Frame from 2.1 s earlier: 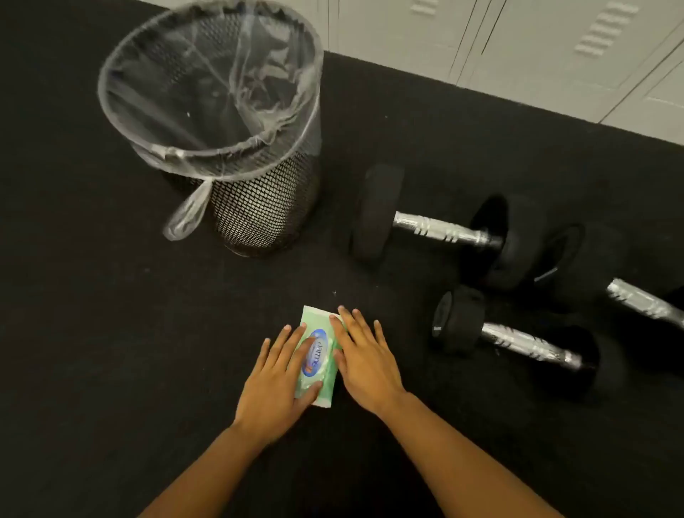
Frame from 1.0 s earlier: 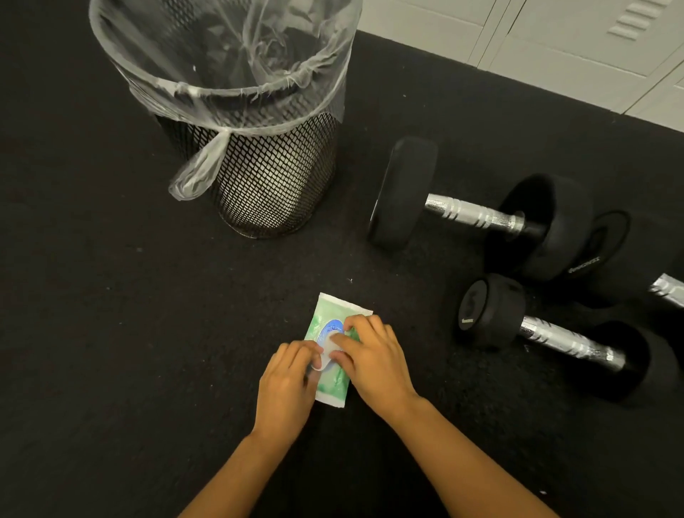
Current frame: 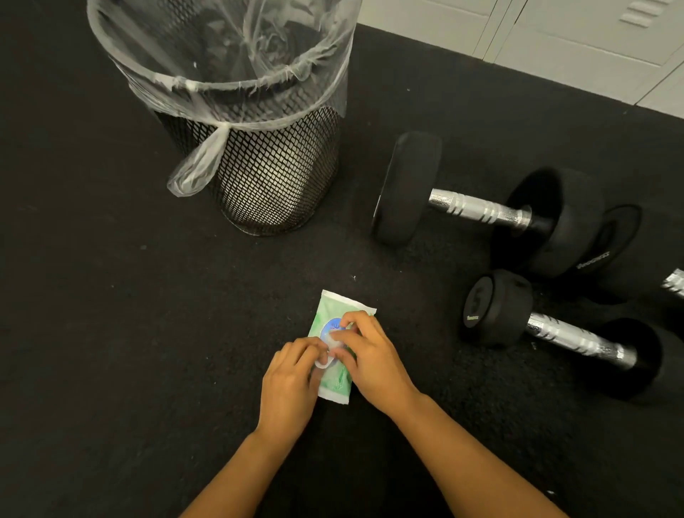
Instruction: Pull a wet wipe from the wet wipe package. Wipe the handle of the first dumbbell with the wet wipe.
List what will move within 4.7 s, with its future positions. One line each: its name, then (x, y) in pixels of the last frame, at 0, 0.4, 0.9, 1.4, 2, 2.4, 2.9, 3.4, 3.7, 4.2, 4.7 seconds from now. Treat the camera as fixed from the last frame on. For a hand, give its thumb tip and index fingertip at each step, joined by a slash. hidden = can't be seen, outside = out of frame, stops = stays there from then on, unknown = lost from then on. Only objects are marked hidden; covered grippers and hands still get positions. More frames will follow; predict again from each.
green wet wipe package: (337, 346) (336, 347) (329, 348) (332, 328) stops
white wet wipe: (335, 339) (340, 337) (362, 334) (494, 172) (434, 194) (434, 192) (433, 189) (439, 192) (434, 193) (436, 198) (428, 201)
left hand: (324, 367)/(326, 356) (325, 372)/(328, 358) (327, 372)/(328, 346) (415, 207)/(418, 170) (438, 185)/(440, 139) (438, 187)/(445, 139) (436, 186)/(446, 138) (440, 184)/(448, 138) (440, 183)/(446, 139) (442, 184)/(448, 142) (442, 185)/(446, 145)
right hand: (336, 346)/(334, 333) (352, 330)/(345, 325) (370, 317)/(362, 307) (501, 163)/(500, 164) (437, 196)/(434, 189) (435, 182)/(435, 192) (436, 179)/(433, 189) (442, 182)/(435, 192) (438, 184)/(432, 192) (439, 190)/(429, 183) (432, 203)/(426, 188)

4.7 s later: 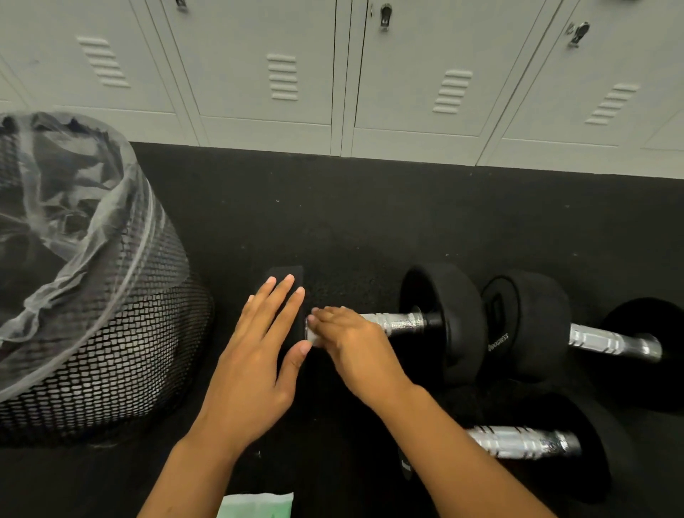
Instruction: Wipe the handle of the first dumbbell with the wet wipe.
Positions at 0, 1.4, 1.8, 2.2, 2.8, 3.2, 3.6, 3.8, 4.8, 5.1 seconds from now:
white wet wipe: (315, 334) (319, 338) (325, 336) (332, 322) (332, 316) (329, 320) (338, 326) (355, 326) (366, 319) (376, 322)
left hand: (311, 338)/(305, 286) (309, 338)/(303, 287) (309, 338)/(303, 287) (309, 337)/(303, 286) (310, 335)/(304, 284) (309, 336)/(303, 285) (315, 339)/(303, 282) (347, 343)/(330, 289) (368, 340)/(376, 318) (369, 330)/(382, 301)
right hand: (319, 336)/(311, 319) (326, 344)/(314, 322) (333, 342)/(321, 320) (326, 311)/(322, 306) (329, 310)/(337, 322) (328, 318)/(329, 327) (345, 335)/(326, 314) (359, 334)/(351, 285) (423, 307)/(434, 270) (421, 310)/(435, 271)

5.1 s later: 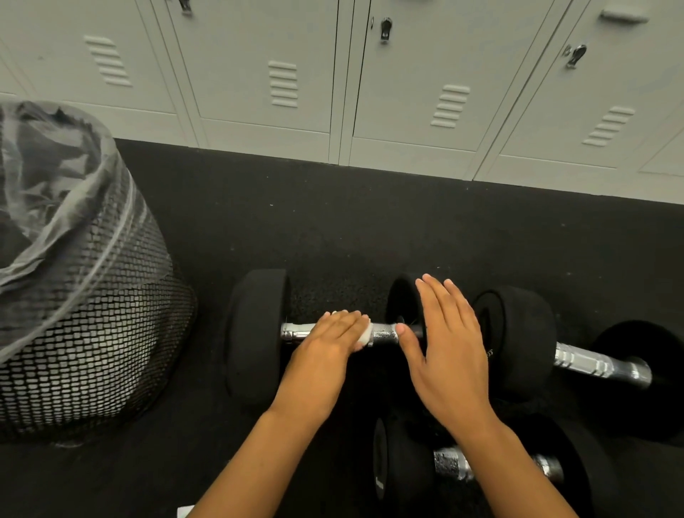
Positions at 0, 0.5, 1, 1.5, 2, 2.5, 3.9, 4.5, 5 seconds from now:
white wet wipe: (358, 331) (356, 326) (354, 328) (350, 331) (356, 330) (364, 318) stops
left hand: (350, 338)/(366, 310) (342, 332)/(360, 309) (346, 343)/(355, 318) (329, 354)/(350, 319) (350, 348)/(368, 323) (350, 322)/(362, 327) (370, 314)/(369, 320) (362, 317)/(367, 321) (364, 323)/(367, 320)

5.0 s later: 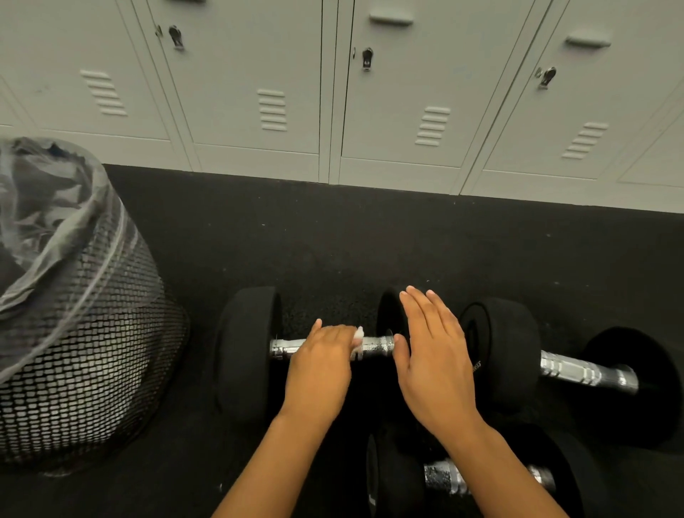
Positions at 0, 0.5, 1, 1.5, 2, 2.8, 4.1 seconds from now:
white wet wipe: (357, 335) (347, 335) (332, 343) (341, 349) (358, 332) (359, 333) (354, 325)
left hand: (353, 339)/(357, 336) (331, 363)/(343, 332) (329, 367)/(336, 336) (339, 366)/(350, 347) (352, 337)/(356, 343) (353, 326)/(362, 316) (331, 366)/(324, 299)
right hand: (401, 331)/(404, 293) (400, 329)/(404, 292) (401, 333)/(404, 294) (401, 333)/(404, 295) (400, 331)/(404, 292) (400, 329)/(404, 291) (368, 356)/(365, 343)

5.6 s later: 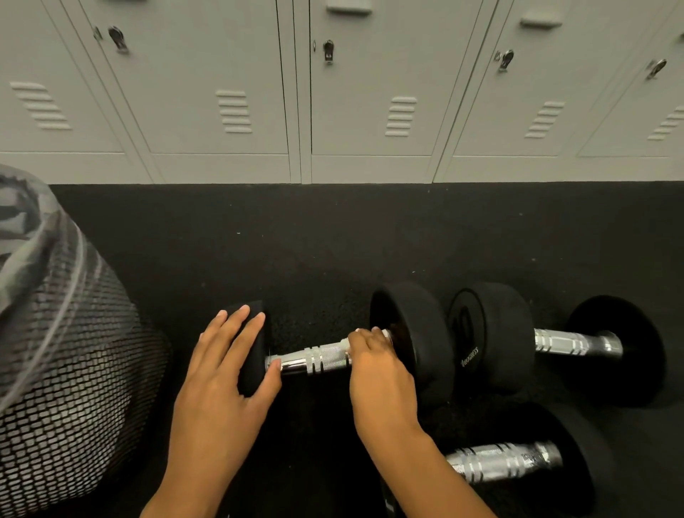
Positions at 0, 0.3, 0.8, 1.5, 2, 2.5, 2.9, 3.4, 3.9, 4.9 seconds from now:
white wet wipe: (374, 336) (363, 336) (364, 336) (344, 340) (357, 336) (351, 340) (339, 338) (309, 340) (308, 351) (351, 343)
left hand: (277, 367)/(259, 312) (278, 366)/(259, 313) (277, 365)/(260, 313) (278, 365)/(261, 313) (282, 355)/(260, 312) (280, 361)/(261, 312) (277, 363)/(260, 313) (278, 363)/(261, 313) (278, 363)/(261, 312) (335, 368)/(338, 361)
right hand: (360, 376)/(347, 362) (363, 377)/(352, 344) (360, 371)/(350, 357) (343, 373)/(340, 360) (362, 366)/(350, 358) (353, 375)/(343, 357) (319, 379)/(312, 360) (288, 369)/(282, 362) (313, 367)/(302, 357) (372, 342)/(355, 328)

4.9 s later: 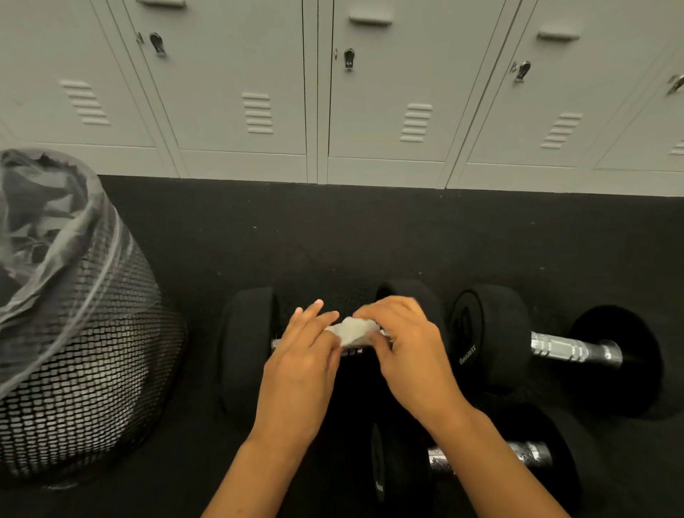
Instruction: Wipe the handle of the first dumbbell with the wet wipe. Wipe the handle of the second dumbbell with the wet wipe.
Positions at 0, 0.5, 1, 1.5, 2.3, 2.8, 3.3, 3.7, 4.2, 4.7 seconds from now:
white wet wipe: (352, 331) (366, 341) (376, 332) (384, 340) (382, 347) (381, 329) (384, 341) (384, 333) (385, 343) (410, 406)
left hand: (335, 354)/(339, 347) (369, 353)/(363, 337) (376, 328)/(368, 328) (375, 344)/(377, 345) (372, 350)/(380, 331) (384, 316)/(375, 334) (372, 353)/(379, 329) (374, 321)/(377, 330) (376, 340)/(382, 334) (422, 417)/(408, 348)
right hand: (372, 332)/(356, 316) (393, 310)/(405, 283) (396, 311)/(407, 283) (398, 310)/(408, 283) (397, 312)/(406, 285) (398, 312)/(408, 283) (398, 312)/(407, 285) (399, 313)/(408, 284) (399, 313)/(408, 286) (426, 400)/(426, 362)

